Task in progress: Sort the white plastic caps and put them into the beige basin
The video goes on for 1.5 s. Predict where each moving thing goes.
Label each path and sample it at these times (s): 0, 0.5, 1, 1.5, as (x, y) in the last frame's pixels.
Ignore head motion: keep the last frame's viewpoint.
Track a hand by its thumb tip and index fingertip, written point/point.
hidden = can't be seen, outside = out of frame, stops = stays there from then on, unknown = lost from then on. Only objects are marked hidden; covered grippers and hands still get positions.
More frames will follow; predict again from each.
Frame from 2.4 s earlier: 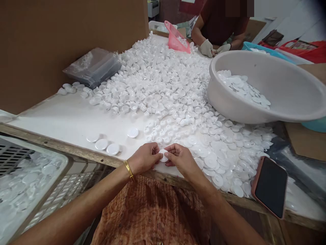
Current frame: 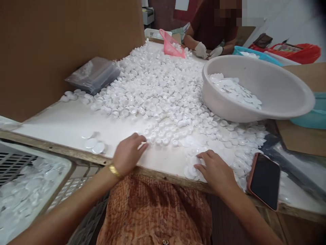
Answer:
left hand: (146, 143)/(144, 143) (154, 150)/(157, 151) (157, 154)/(154, 153) (158, 153)/(155, 152)
right hand: (198, 162)/(198, 159) (177, 157)/(179, 158) (157, 153)/(161, 152) (156, 152)/(161, 154)

